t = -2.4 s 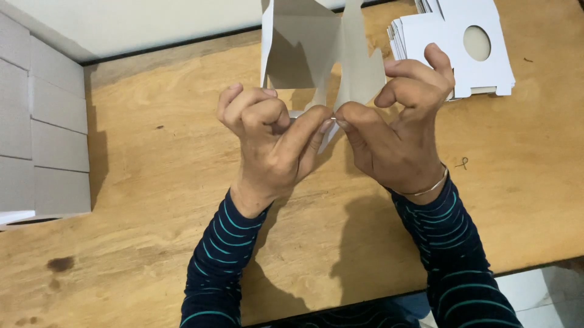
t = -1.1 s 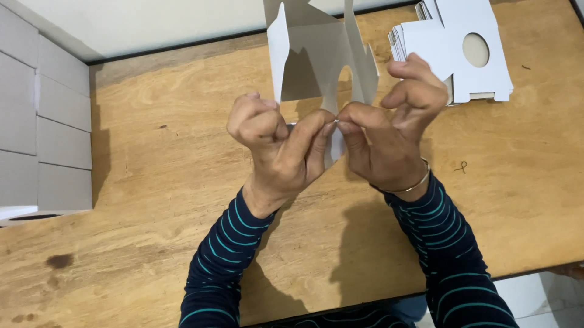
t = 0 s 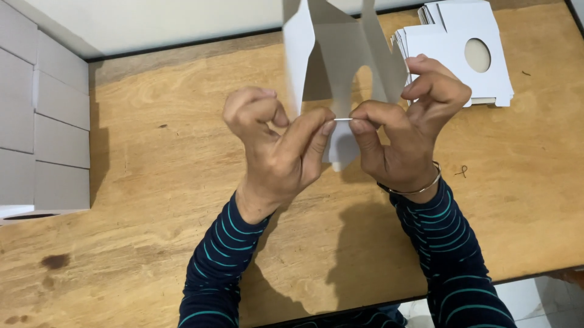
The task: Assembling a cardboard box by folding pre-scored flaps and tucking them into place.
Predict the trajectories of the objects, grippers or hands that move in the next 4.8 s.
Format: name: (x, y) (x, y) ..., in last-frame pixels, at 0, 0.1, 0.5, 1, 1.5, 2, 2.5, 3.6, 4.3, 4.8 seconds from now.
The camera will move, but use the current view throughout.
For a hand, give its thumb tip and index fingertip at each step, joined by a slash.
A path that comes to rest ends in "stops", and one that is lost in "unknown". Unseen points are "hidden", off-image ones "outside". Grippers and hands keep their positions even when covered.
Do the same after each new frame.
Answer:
white cardboard box with oval window: (342, 71) (351, 72) (344, 72) (341, 74) (352, 69) (343, 68) (350, 79) (338, 94) (365, 112) (324, 77)
left hand: (330, 121)/(325, 117) (330, 121)/(320, 109) (325, 118)/(320, 112) (311, 109)/(316, 112) (309, 106)/(325, 106) (319, 113)/(329, 118) (330, 118)/(323, 113) (316, 136)/(262, 57) (337, 178)/(293, 56) (347, 120)/(284, 68)
right hand: (361, 115)/(357, 116) (366, 110)/(360, 113) (355, 112)/(357, 103) (359, 108)/(357, 106) (356, 110)/(354, 113) (347, 117)/(344, 121) (353, 116)/(352, 116) (384, 113)/(380, 108) (436, 58)/(396, 40) (329, 145)/(350, 104)

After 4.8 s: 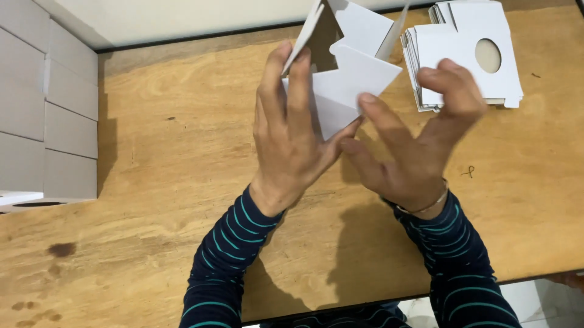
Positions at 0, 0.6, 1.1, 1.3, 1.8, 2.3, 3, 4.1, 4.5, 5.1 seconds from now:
white cardboard box with oval window: (339, 68) (340, 67) (356, 64) (357, 61) (358, 65) (351, 64) (345, 62) (336, 66) (338, 67) (348, 70)
left hand: (359, 114)/(301, 58) (355, 107)/(345, 73) (360, 111)/(345, 77) (367, 108)/(335, 79) (347, 105)/(341, 93) (338, 103)/(331, 96) (357, 106)/(356, 113) (348, 109)/(341, 112) stops
right hand: (342, 136)/(364, 97) (348, 124)/(375, 97) (349, 119)/(378, 82) (348, 108)/(358, 92) (374, 110)/(380, 95) (386, 102)/(383, 96) (370, 110)/(368, 105) (374, 106)/(370, 102) (366, 110)/(361, 107) (365, 108)/(361, 107)

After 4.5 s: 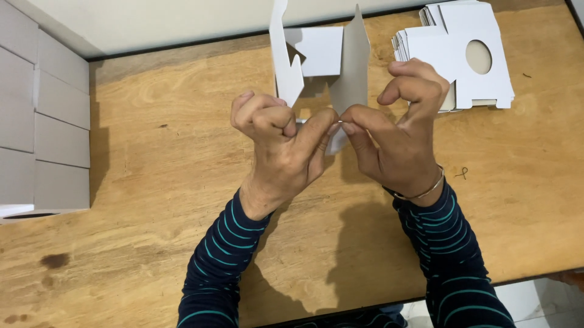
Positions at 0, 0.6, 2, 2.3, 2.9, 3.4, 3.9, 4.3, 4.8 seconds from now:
white cardboard box with oval window: (323, 77) (333, 80) (343, 77) (353, 87) (359, 85) (356, 84) (368, 80) (359, 86) (347, 93)
left hand: (336, 121)/(329, 126) (333, 117)/(331, 123) (328, 118)/(322, 117) (333, 117)/(331, 114) (301, 109)/(331, 116) (307, 109)/(326, 121) (298, 103)/(337, 106) (304, 111)/(330, 117) (325, 107)/(324, 105)
right hand: (352, 119)/(348, 116) (351, 118)/(348, 116) (345, 118)/(348, 113) (357, 114)/(356, 113) (354, 115)/(353, 113) (352, 111)/(351, 122) (361, 110)/(356, 115) (351, 120)/(350, 125) (352, 116)/(348, 111)

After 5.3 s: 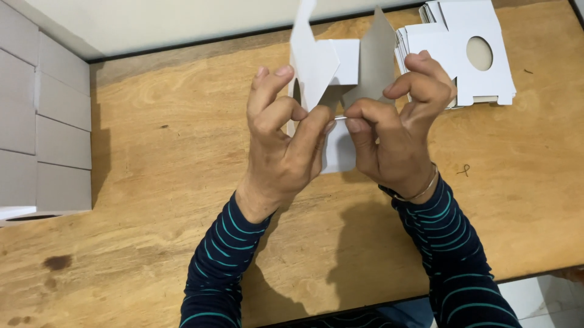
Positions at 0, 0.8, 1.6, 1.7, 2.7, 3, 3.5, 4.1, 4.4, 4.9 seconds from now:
white cardboard box with oval window: (339, 91) (345, 75) (345, 77) (350, 73) (350, 88) (350, 92) (352, 86) (362, 90) (356, 91) (364, 91)
left hand: (325, 113)/(326, 111) (340, 126)/(340, 123) (333, 118)/(330, 115) (365, 138)/(339, 104) (326, 158)/(297, 86) (321, 156)/(305, 84) (331, 126)/(322, 115) (346, 131)/(336, 122) (347, 130)/(337, 126) (332, 116)/(323, 116)
right hand: (359, 116)/(353, 112) (362, 114)/(357, 119) (367, 118)/(367, 118) (376, 112)/(374, 114) (345, 151)/(388, 82) (356, 143)/(379, 107) (349, 127)/(367, 115) (355, 128)/(368, 126) (357, 120)/(359, 123) (361, 114)/(364, 118)

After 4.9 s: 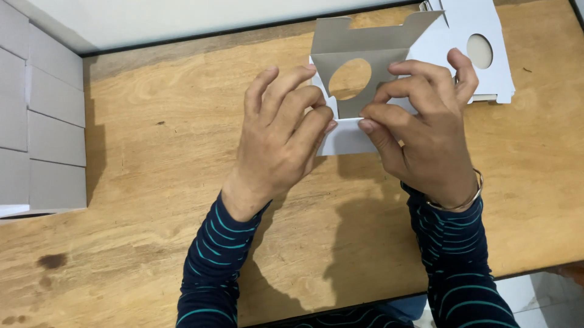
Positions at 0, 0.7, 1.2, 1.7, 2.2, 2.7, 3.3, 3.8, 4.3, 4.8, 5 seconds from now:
white cardboard box with oval window: (367, 89) (375, 81) (365, 85) (366, 86) (358, 88) (354, 85) (351, 85) (341, 85) (332, 85) (320, 87) (321, 85)
left hand: (334, 115)/(324, 115) (340, 114)/(338, 121) (344, 121)/(340, 118) (346, 128)/(344, 126) (344, 128)/(341, 127) (347, 126)/(342, 122) (350, 125)/(345, 120) (346, 123)/(341, 122) (325, 116)/(335, 122) (321, 116)/(329, 121) (334, 114)/(329, 117)
right hand: (363, 113)/(366, 117) (359, 113)/(360, 120) (356, 113)/(360, 119) (360, 121)/(366, 122) (359, 122)/(362, 124) (362, 122)/(364, 121) (359, 123)/(362, 120) (358, 122)/(359, 118) (354, 123)/(358, 118) stops

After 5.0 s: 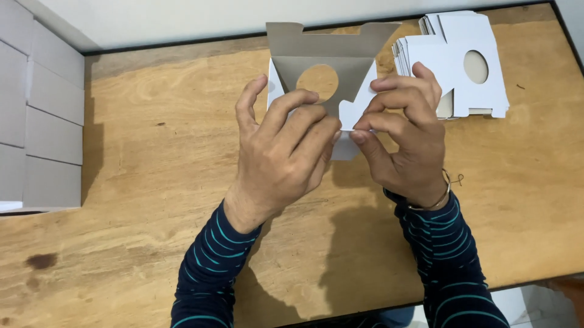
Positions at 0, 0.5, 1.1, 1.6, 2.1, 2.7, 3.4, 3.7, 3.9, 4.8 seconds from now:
white cardboard box with oval window: (324, 94) (311, 97) (308, 94) (315, 94) (308, 103) (317, 104) (323, 100) (325, 97) (330, 97) (335, 92)
right hand: (354, 129)/(359, 129) (349, 132)/(354, 128) (340, 129)/(348, 130) (353, 127)/(356, 129) (345, 132)/(354, 131) (351, 126)/(360, 126) (352, 131)/(359, 130) (347, 132)/(356, 129) (357, 130)/(361, 128) (353, 127)/(360, 130)

